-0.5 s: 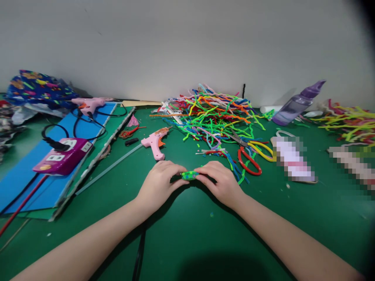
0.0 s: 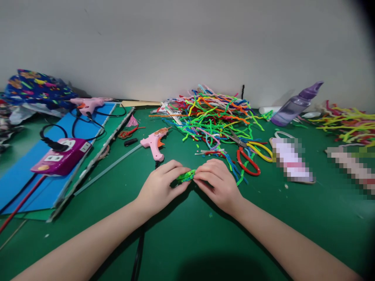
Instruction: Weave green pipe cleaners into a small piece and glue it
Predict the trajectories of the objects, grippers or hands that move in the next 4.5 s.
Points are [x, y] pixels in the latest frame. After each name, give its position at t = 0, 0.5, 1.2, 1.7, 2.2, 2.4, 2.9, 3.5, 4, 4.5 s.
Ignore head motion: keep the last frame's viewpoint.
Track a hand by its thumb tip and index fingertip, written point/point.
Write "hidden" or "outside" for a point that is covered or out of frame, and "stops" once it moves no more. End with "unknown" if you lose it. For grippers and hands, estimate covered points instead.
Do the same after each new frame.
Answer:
left hand: [187, 181]/[191, 173] [186, 183]/[192, 171] [189, 184]/[191, 174] [187, 179]/[187, 176] [186, 179]/[188, 176] [185, 177]/[190, 176] [188, 180]/[193, 177] [190, 180]/[193, 179] [189, 182]/[188, 165] [189, 185]/[191, 178]

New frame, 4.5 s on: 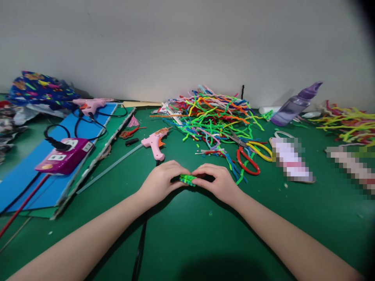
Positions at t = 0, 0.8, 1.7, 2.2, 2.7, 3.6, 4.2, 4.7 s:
green woven pipe cleaner piece: [187, 180] [189, 183] [190, 175] [190, 177] [189, 172] [189, 175] stops
right hand: [194, 181]/[191, 177] [193, 184]/[190, 181] [194, 180]/[192, 174] [195, 179]/[193, 177] [198, 175]/[192, 169] [196, 179]/[193, 174] [195, 177]/[192, 178] [195, 179]/[193, 178]

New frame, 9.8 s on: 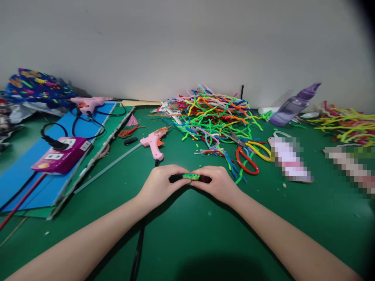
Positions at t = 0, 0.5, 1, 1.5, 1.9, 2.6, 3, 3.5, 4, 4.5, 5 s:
left hand: [189, 180]/[191, 175] [190, 179]/[191, 177] [190, 179]/[190, 172] [189, 181]/[189, 170] [188, 180]/[190, 176] [184, 173]/[189, 162] [190, 182]/[191, 162] [185, 181]/[189, 161] [186, 175]/[193, 168] [186, 174]/[188, 170] [189, 179]/[189, 168]
right hand: [191, 183]/[189, 176] [190, 185]/[191, 179] [191, 182]/[192, 178] [192, 183]/[192, 175] [191, 185]/[192, 180] [195, 180]/[189, 170] [195, 179]/[191, 171] [199, 179]/[194, 175] [192, 184]/[194, 181] [194, 180]/[193, 175] [195, 179]/[192, 175]

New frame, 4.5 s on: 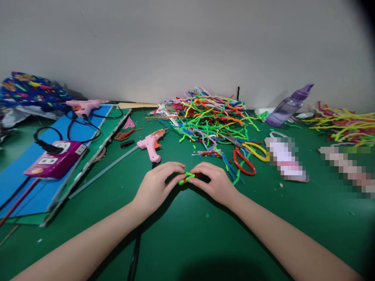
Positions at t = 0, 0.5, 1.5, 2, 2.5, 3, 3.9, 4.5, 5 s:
left hand: [183, 176]/[185, 172] [186, 181]/[186, 170] [184, 180]/[187, 176] [184, 179]/[184, 171] [181, 181]/[185, 178] [181, 182]/[183, 181] [187, 179]/[183, 172] stops
right hand: [191, 182]/[190, 176] [192, 181]/[189, 177] [192, 181]/[190, 179] [194, 179]/[190, 173] [196, 182]/[190, 174] [194, 183]/[189, 170] [195, 182]/[188, 168] [193, 184]/[188, 168] [190, 186]/[190, 172]

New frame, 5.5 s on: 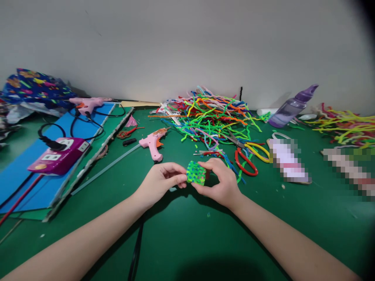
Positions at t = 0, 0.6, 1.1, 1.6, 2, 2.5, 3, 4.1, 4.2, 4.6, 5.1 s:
green woven pipe cleaner piece: [196, 173] [196, 174] [197, 178] [198, 176] [200, 177] [190, 171] [188, 173] [189, 175] [189, 175] [189, 178] [188, 172]
left hand: [189, 178]/[186, 176] [190, 180]/[185, 177] [191, 186]/[187, 180] [192, 182]/[191, 178] [190, 175]/[191, 173] [188, 174]/[189, 167] [187, 178]/[187, 169] [188, 181]/[191, 172] [188, 181]/[191, 170] [188, 181]/[192, 176] [187, 176]/[188, 168]
right hand: [195, 183]/[199, 166] [194, 184]/[196, 166] [192, 188]/[194, 169] [191, 187]/[194, 167] [193, 186]/[195, 167] [195, 181]/[194, 163] [195, 179]/[193, 164] [195, 182]/[190, 173] [196, 181]/[190, 173] [195, 182]/[190, 177] [195, 178]/[193, 171]

